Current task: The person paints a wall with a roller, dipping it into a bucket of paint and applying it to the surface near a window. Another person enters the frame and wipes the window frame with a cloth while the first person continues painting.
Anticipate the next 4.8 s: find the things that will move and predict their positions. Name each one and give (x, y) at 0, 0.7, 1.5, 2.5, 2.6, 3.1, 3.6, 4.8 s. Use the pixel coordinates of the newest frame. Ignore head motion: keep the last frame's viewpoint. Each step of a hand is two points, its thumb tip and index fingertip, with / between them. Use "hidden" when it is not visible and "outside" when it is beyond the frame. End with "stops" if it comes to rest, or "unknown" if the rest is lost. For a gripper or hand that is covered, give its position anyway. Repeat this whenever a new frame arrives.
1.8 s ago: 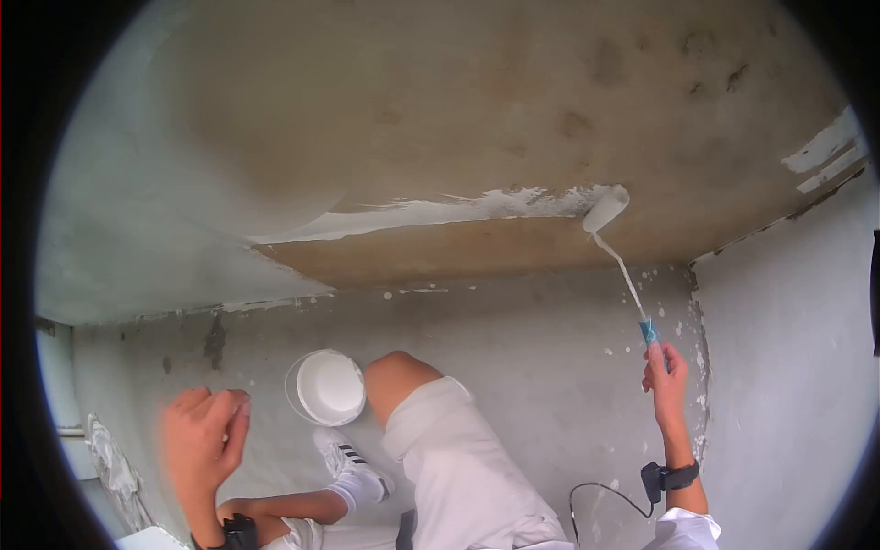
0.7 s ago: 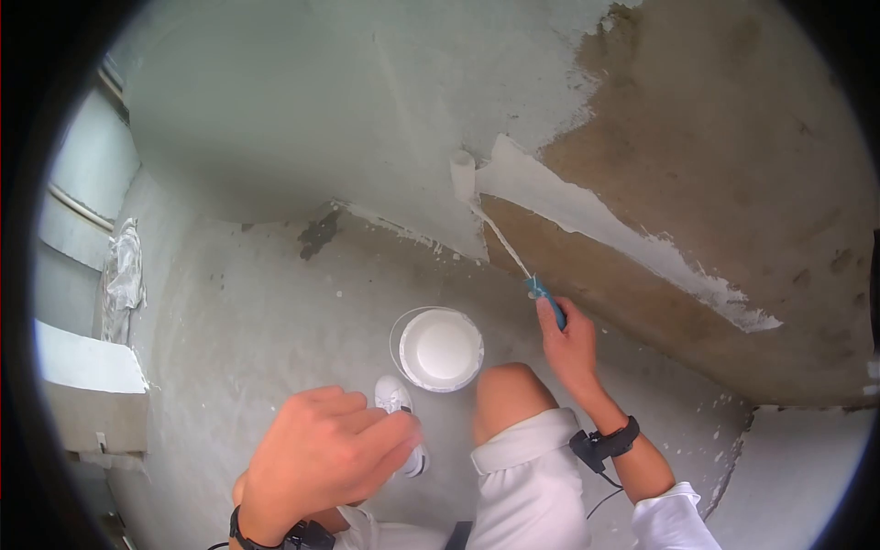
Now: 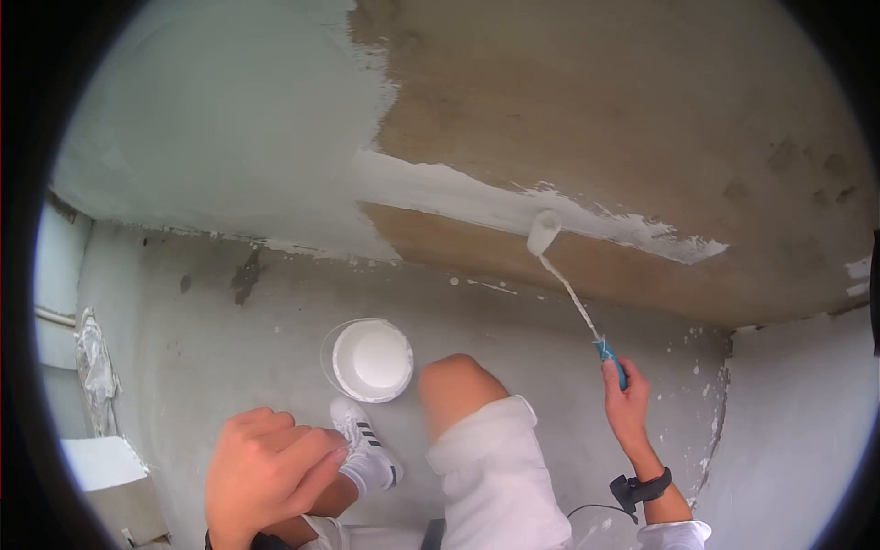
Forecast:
small paint roller with blue handle: (573, 296) (652, 321) (385, 285) (205, 267) (210, 273) (231, 267) (299, 283) (251, 235)
left hand: (334, 453)/(326, 457) (364, 450)/(357, 454) (283, 450)/(270, 456) (361, 464)/(365, 468) (358, 467)/(362, 470) (362, 472)/(366, 475) (384, 463)/(387, 463) (320, 530)/(323, 530)
right hand: (609, 363)/(608, 367) (661, 386)/(652, 395) (434, 332)/(444, 337) (215, 334)/(227, 344) (216, 327)/(228, 337) (235, 325)/(248, 332) (303, 306)/(308, 318) (252, 243)/(239, 279)

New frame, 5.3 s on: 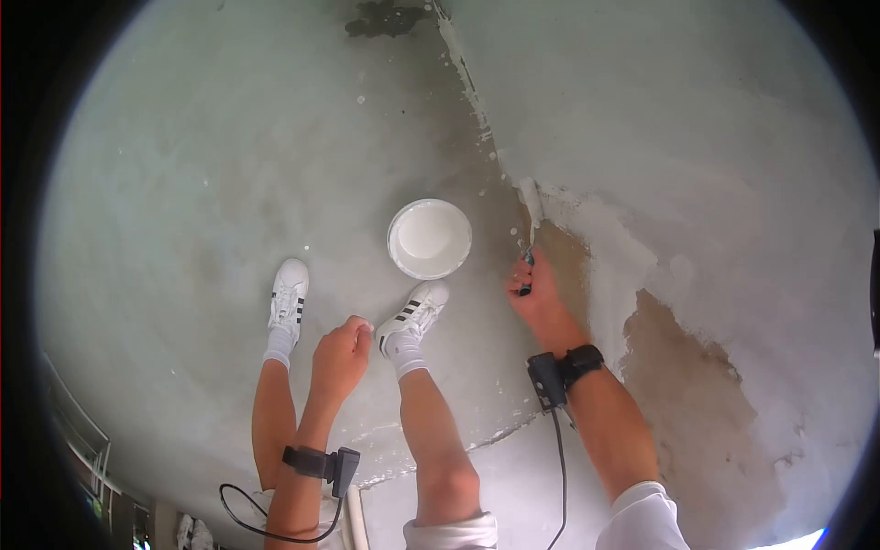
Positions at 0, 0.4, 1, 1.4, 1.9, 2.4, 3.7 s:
small paint roller with blue handle: (531, 239) (629, 314) (690, 351) (562, 234) (522, 220) (546, 231) (665, 347)
left hand: (370, 334)/(371, 333) (613, 336)/(608, 355) (702, 394)/(684, 424) (573, 244)/(572, 276) (534, 230)/(529, 256) (532, 256)/(526, 281) (646, 379)/(619, 391)
right hand: (535, 247)/(529, 259) (633, 344)/(629, 359) (695, 414)/(680, 424) (576, 257)/(568, 264) (537, 239)/(525, 244) (562, 317)/(546, 324) (364, 480)/(362, 479)

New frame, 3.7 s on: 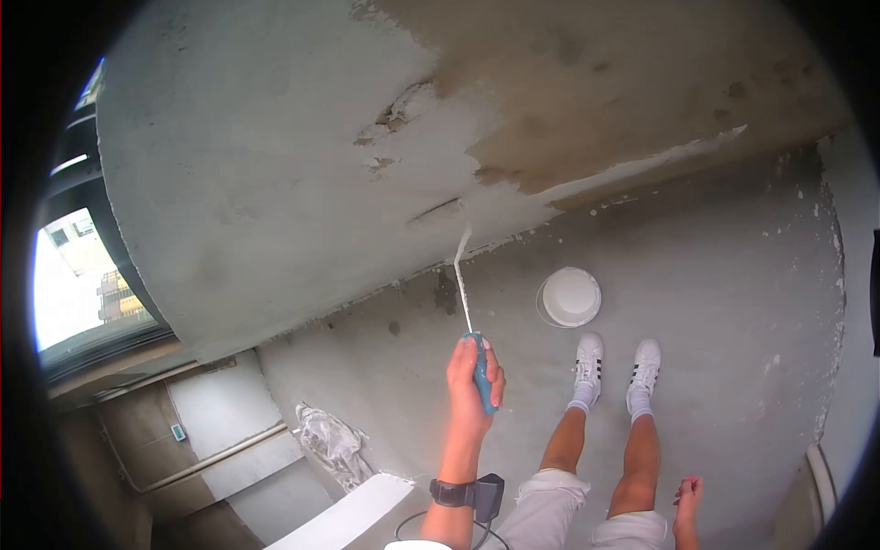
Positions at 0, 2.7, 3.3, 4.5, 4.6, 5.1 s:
small paint roller with blue handle: (463, 300) hidden (211, 435) (233, 410) (241, 401) (285, 389)

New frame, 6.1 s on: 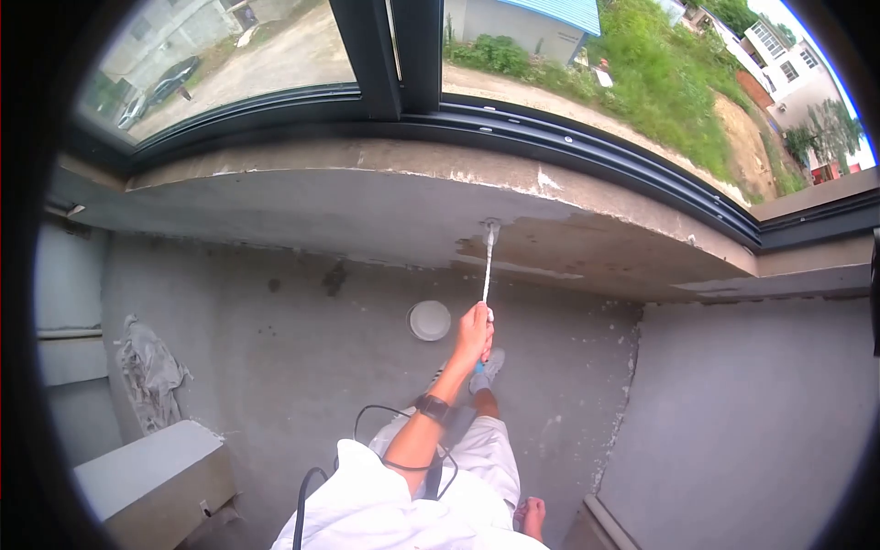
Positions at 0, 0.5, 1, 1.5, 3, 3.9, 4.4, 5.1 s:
small paint roller with blue handle: (485, 286) (477, 283) (473, 283) (470, 282) (487, 285) (487, 286) (485, 285) (535, 324)
left hand: (481, 302)/(488, 318) (474, 297)/(480, 317) (468, 298)/(475, 318) (468, 296)/(475, 316) (486, 299)/(493, 320) (490, 295)/(499, 313) (486, 294)/(499, 311) (530, 347)/(524, 348)
right hand: (530, 498)/(528, 500) (525, 498)/(524, 500) (530, 499)/(529, 501) (526, 495)/(525, 497) (535, 487)/(534, 488) (539, 488)/(537, 489) (544, 477)/(541, 480) (531, 371)/(516, 378)

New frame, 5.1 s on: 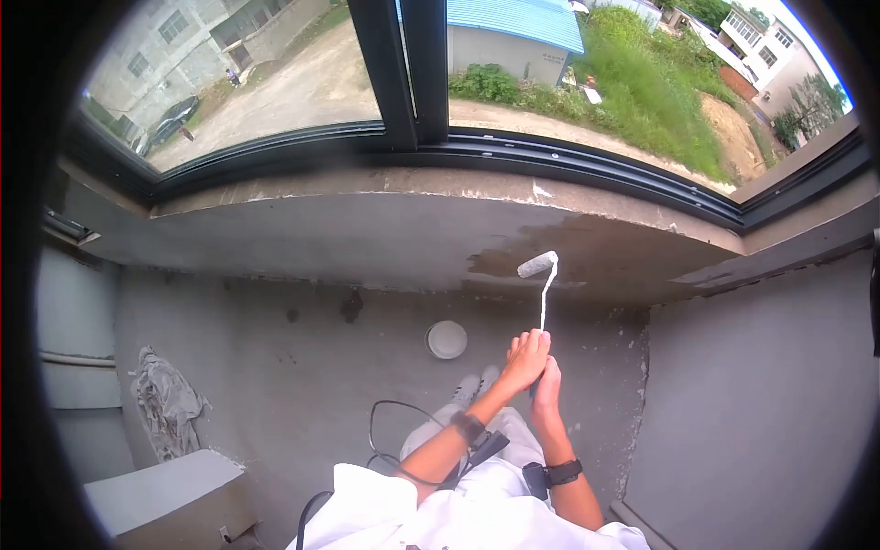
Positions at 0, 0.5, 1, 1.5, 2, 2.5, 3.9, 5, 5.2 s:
small paint roller with blue handle: (543, 313) (564, 295) (551, 285) (543, 295) (542, 296) (551, 312) (572, 298) (563, 286) (557, 282)
left hand: (542, 335)/(536, 339) (367, 398)/(370, 414) (341, 388)/(347, 400) (335, 328)/(336, 338) (316, 334)/(318, 341) (314, 356)/(318, 361) (349, 454)/(359, 460) (345, 444)/(350, 446) (350, 435)/(351, 435)
right hand: (544, 353)/(532, 361) (567, 323)/(558, 345) (548, 304)/(537, 326) (536, 320)/(514, 339) (536, 323)/(514, 341) (553, 336)/(535, 353) (583, 321)/(571, 340) (566, 298)/(563, 317) (561, 295)/(561, 313)

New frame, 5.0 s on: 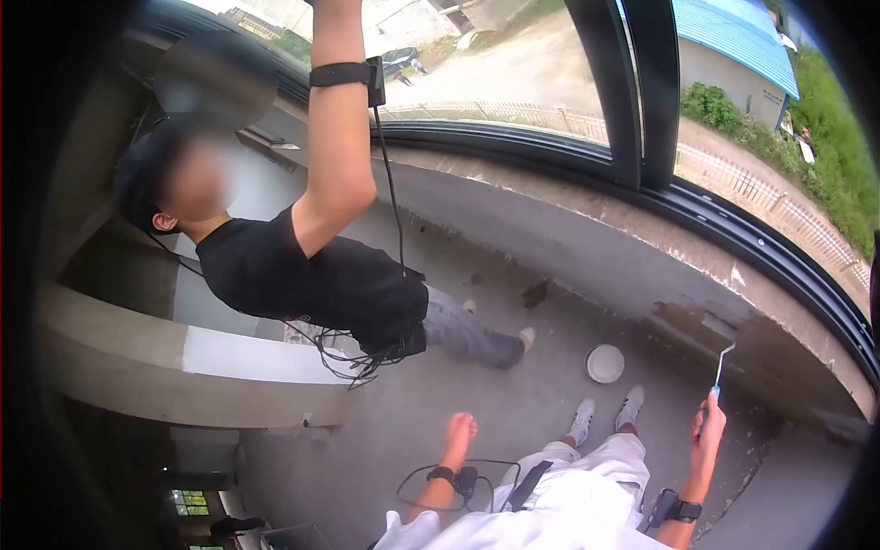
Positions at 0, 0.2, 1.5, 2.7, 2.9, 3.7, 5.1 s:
small paint roller with blue handle: (718, 378) (716, 369) (740, 405) (741, 400) (720, 382) (767, 416) (799, 424)
left hand: (467, 415)/(470, 419) (476, 411)/(476, 411) (470, 417)/(470, 416) (464, 421)/(464, 420) (462, 433)/(462, 433) (476, 423)/(476, 424) (498, 444)/(497, 443)
right hand: (714, 392)/(703, 407) (713, 384)/(704, 400) (729, 438)/(711, 452) (719, 431)/(715, 441) (703, 425)/(703, 433) (748, 453)/(742, 461) (778, 466)/(776, 472)

